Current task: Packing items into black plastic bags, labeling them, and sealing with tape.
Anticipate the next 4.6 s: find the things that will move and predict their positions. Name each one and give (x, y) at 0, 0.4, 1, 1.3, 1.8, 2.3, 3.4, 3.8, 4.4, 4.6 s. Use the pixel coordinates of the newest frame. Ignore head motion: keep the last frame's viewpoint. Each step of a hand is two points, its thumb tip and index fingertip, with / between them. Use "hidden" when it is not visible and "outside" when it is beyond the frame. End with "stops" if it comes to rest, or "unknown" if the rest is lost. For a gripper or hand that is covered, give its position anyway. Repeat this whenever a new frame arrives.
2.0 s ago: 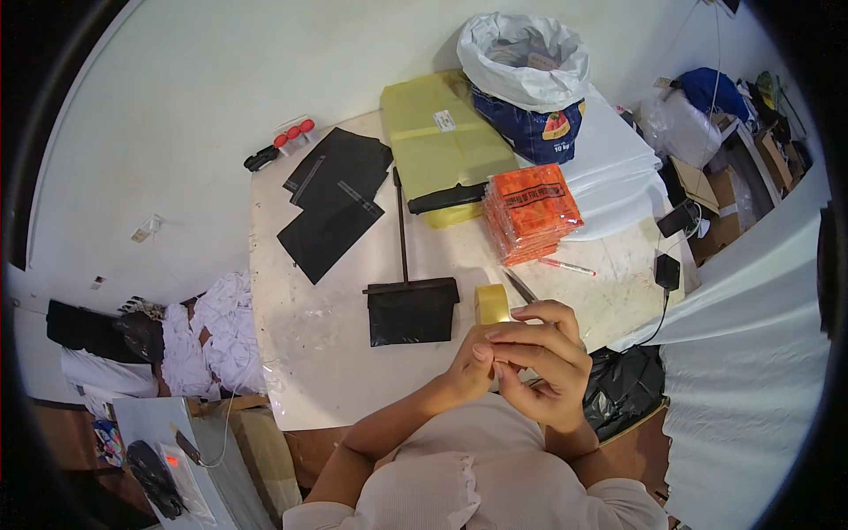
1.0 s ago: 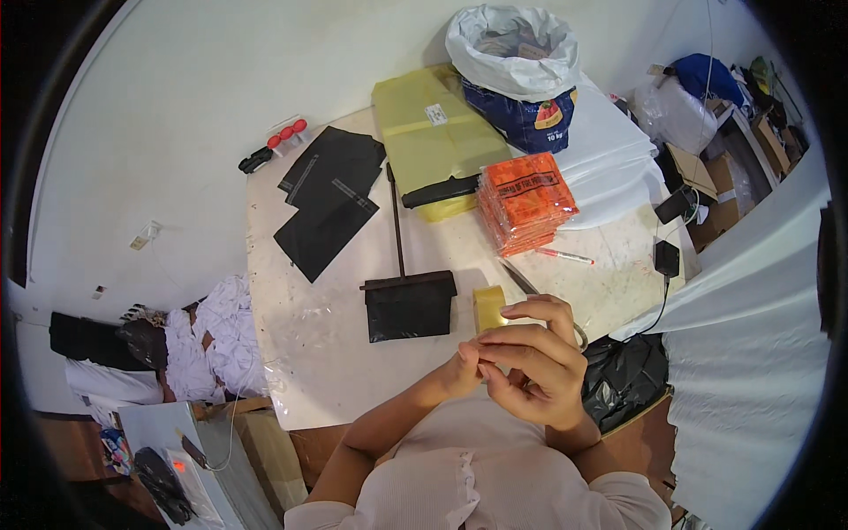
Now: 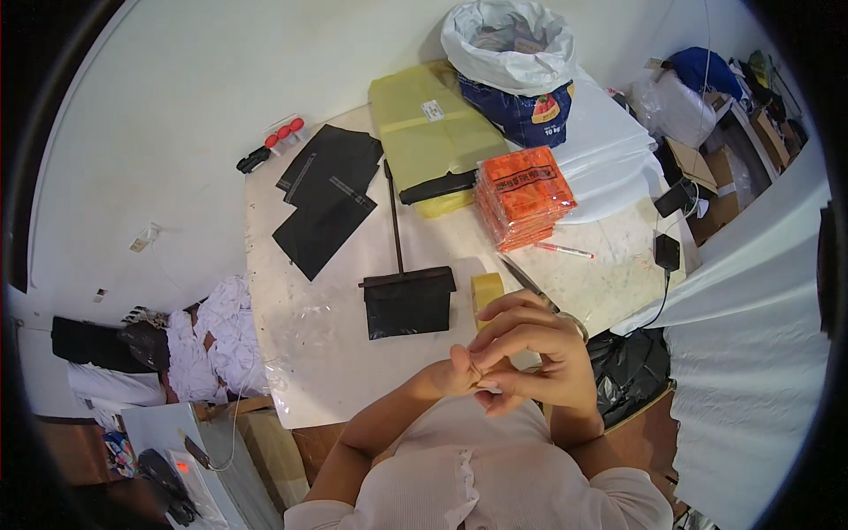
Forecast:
left hand: (439, 351)/(487, 406) (445, 345)/(467, 411) (453, 349)/(485, 416) (452, 346)/(494, 419) (446, 335)/(496, 415) (423, 325)/(467, 403) (436, 320)/(465, 409) (421, 312)/(465, 381) (389, 377)/(391, 385) (391, 376)/(393, 384)
right hand: (488, 379)/(487, 356) (478, 379)/(480, 355) (486, 372)/(487, 360) (487, 370)/(486, 360) (485, 361)/(483, 351) (481, 360)/(487, 347) (481, 343)/(481, 334) (484, 342)/(491, 334) (344, 359)/(343, 356) (336, 367)/(334, 366)

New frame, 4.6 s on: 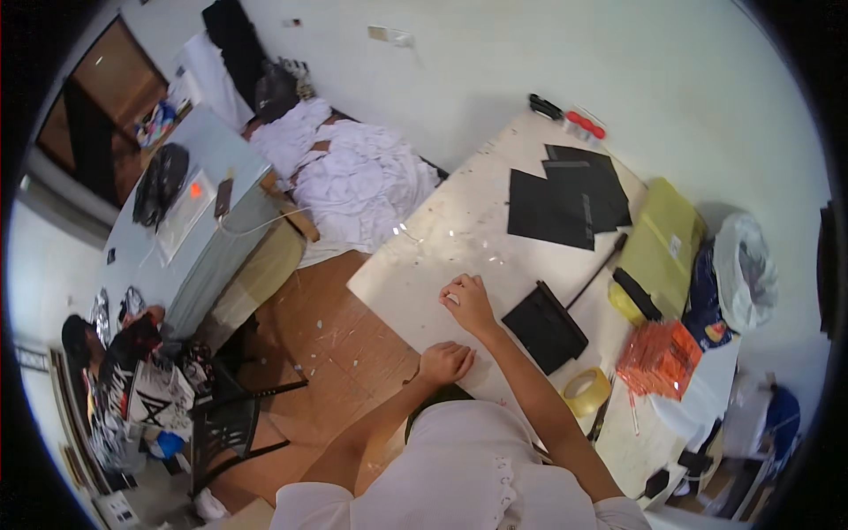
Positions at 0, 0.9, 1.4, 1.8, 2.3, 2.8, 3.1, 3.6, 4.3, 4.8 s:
roll of clear yellowish tape: (586, 392) (586, 392) (586, 392) (586, 392) (586, 392) (587, 392) (580, 394) (586, 415) stops
left hand: (471, 352)/(463, 358) (473, 357)/(465, 361) (472, 355)/(464, 360) (471, 355)/(461, 361) (463, 348)/(452, 354) (593, 386)/(611, 370) (589, 381)/(593, 376) (604, 394)/(606, 388) (651, 327)/(651, 323) (646, 344)/(647, 340)
right hand: (445, 300)/(444, 297) (445, 287)/(442, 283) (446, 282)/(438, 276) (443, 283)/(440, 273) (493, 369)/(503, 367) (585, 402)/(594, 398) (574, 393)/(578, 393) (567, 411)/(562, 405) (541, 435)/(556, 423) (539, 425)/(547, 414)

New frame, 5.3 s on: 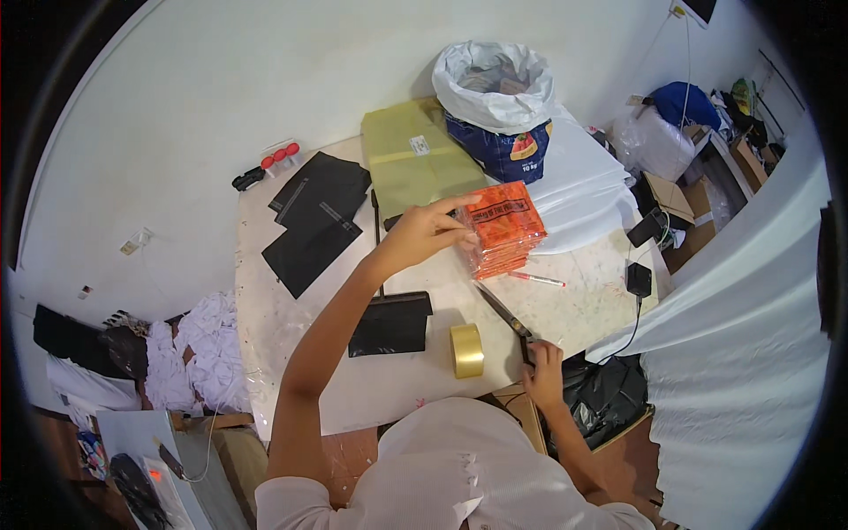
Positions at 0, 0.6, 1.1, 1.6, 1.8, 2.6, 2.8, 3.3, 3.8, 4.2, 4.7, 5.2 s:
large metal scissors: (518, 329) (547, 333) (545, 316) (526, 304) (528, 304) (527, 323) stops
strip of clear tape: hidden hidden hidden hidden (464, 247) (444, 309) (421, 355) (380, 348) (382, 329) (388, 321) (392, 316) hidden
left hand: (466, 233)/(474, 203) (480, 226)/(489, 200) (482, 225)/(491, 195) (477, 220)/(486, 194) (467, 204)/(472, 181) (378, 325)/(436, 292) (354, 392)/(430, 347) (323, 393)/(356, 356) (341, 340)/(350, 331) (360, 321)/(353, 313) (365, 321)/(352, 313) (382, 338)/(376, 314)
right hand: (526, 368)/(530, 347) (568, 370)/(575, 344) (583, 345)/(577, 320) (567, 325)/(555, 307) (563, 328)/(555, 312) (503, 326)/(471, 326) (439, 340)/(415, 330) (413, 351)/(413, 337) (427, 325)/(430, 302) (432, 315)/(439, 286) (433, 314)/(434, 282) (387, 339)/(396, 312)

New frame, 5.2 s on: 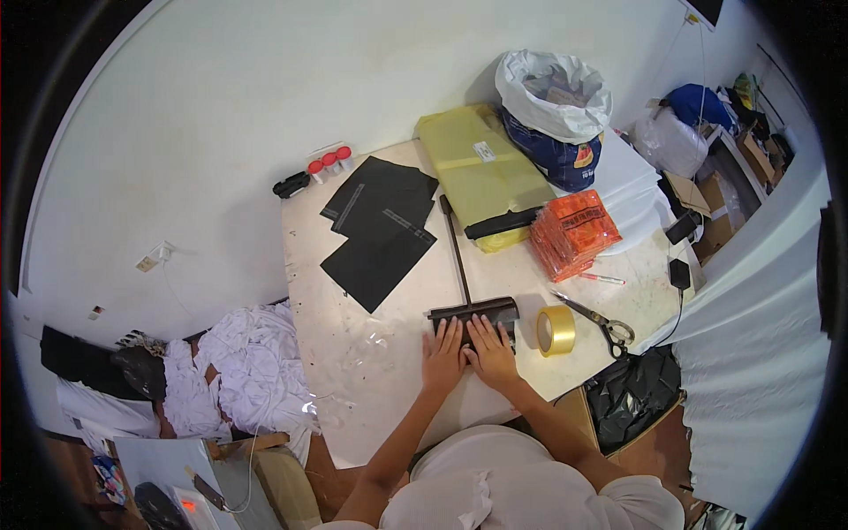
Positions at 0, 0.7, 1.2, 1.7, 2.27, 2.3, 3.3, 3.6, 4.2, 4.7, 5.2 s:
folded black plastic package: (472, 325) (474, 331) (486, 363) (477, 390) (473, 390) (473, 390) (472, 395) (473, 396) (472, 403) stops
left hand: (464, 347)/(457, 323) (450, 313)/(444, 303) (448, 316)/(435, 300) (468, 374)/(470, 372) (468, 376)/(467, 373) (467, 376)/(466, 373) (450, 376)/(455, 380) (446, 377)/(447, 384) (438, 379)/(451, 372) (425, 383)/(440, 380) (446, 361)/(454, 363)
right hand: (470, 347)/(478, 319) (476, 367)/(481, 345) (500, 381)/(501, 370) (490, 377)/(483, 373) (487, 373)/(482, 373) (487, 373)/(482, 373) (497, 373)/(492, 374) (499, 372)/(493, 375) (508, 377)/(490, 370) (503, 383)/(485, 380) (506, 381)/(491, 381)

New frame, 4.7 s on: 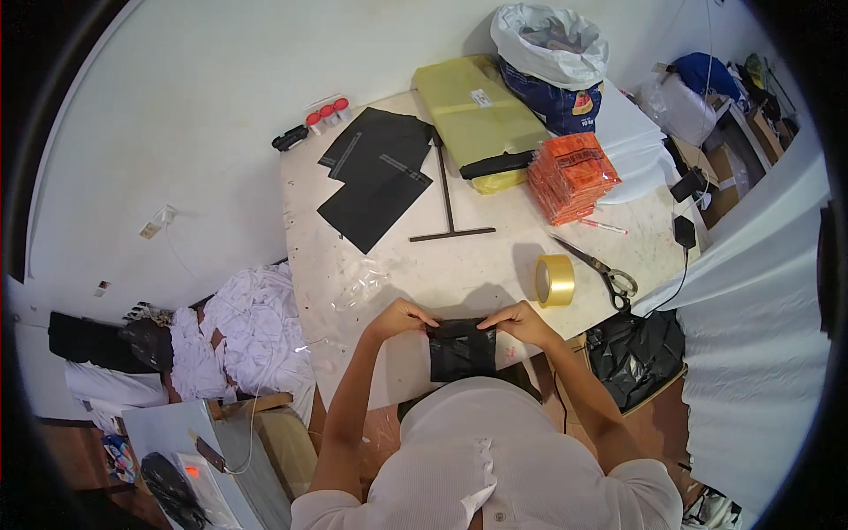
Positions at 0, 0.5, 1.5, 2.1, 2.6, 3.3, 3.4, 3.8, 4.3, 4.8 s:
folded black plastic package: (462, 350) (465, 347) (463, 353) (462, 351) (466, 349) (451, 311) stops
T-shaped metal wrench: (445, 191) (445, 191) (445, 191) (445, 191) (445, 191) (445, 191) (445, 191) (445, 191) (448, 198) (449, 221)
left hand: (420, 327)/(436, 324) (441, 301)/(450, 304) (472, 325)/(458, 325) (443, 325)/(448, 324) (440, 334)/(448, 320) (450, 305)/(444, 279) (462, 310)/(455, 282) (464, 313)/(461, 290) (468, 306)/(464, 287) (468, 304)/(470, 286)
right hand: (501, 328)/(482, 324) (504, 327)/(488, 325) (488, 322)/(479, 326) (494, 324)/(485, 326) (499, 322)/(491, 325) (478, 284)/(474, 287) (477, 284)/(472, 286) (483, 278)/(481, 276) (449, 237)/(462, 234) (457, 268)/(469, 266)

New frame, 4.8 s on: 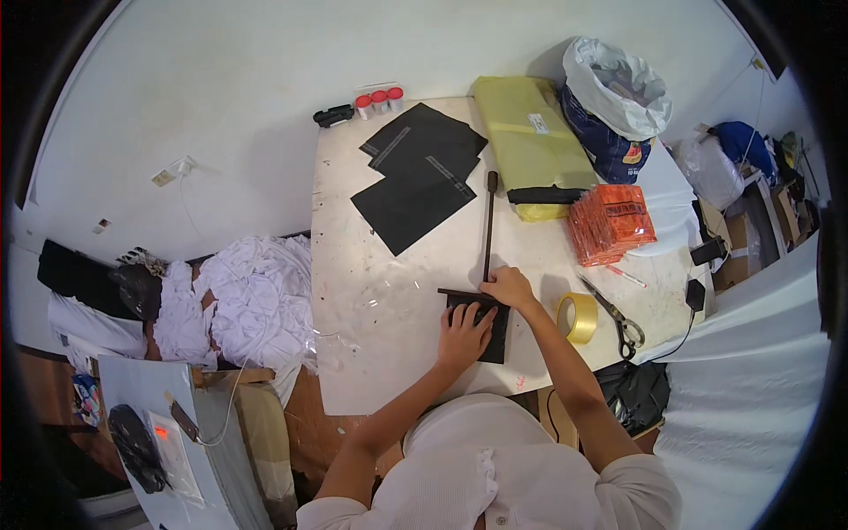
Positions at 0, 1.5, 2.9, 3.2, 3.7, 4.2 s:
folded black plastic package: (477, 330) (511, 338) stops
T-shaped metal wrench: (489, 242) (556, 256) stops
roll of clear yellowish tape: (576, 318) (577, 333) (575, 335) (574, 339) (584, 357) (592, 346)
left hand: (488, 326)/(494, 309) (569, 339)/(575, 313) (572, 294)/(574, 283) (556, 252)/(553, 248) (558, 234)/(553, 229) (604, 289)/(608, 279)
right hand: (482, 288)/(494, 288) (560, 351)/(565, 340) (559, 344)/(550, 347) (561, 364)/(560, 358) (567, 388)/(568, 373) (622, 346)/(628, 330)

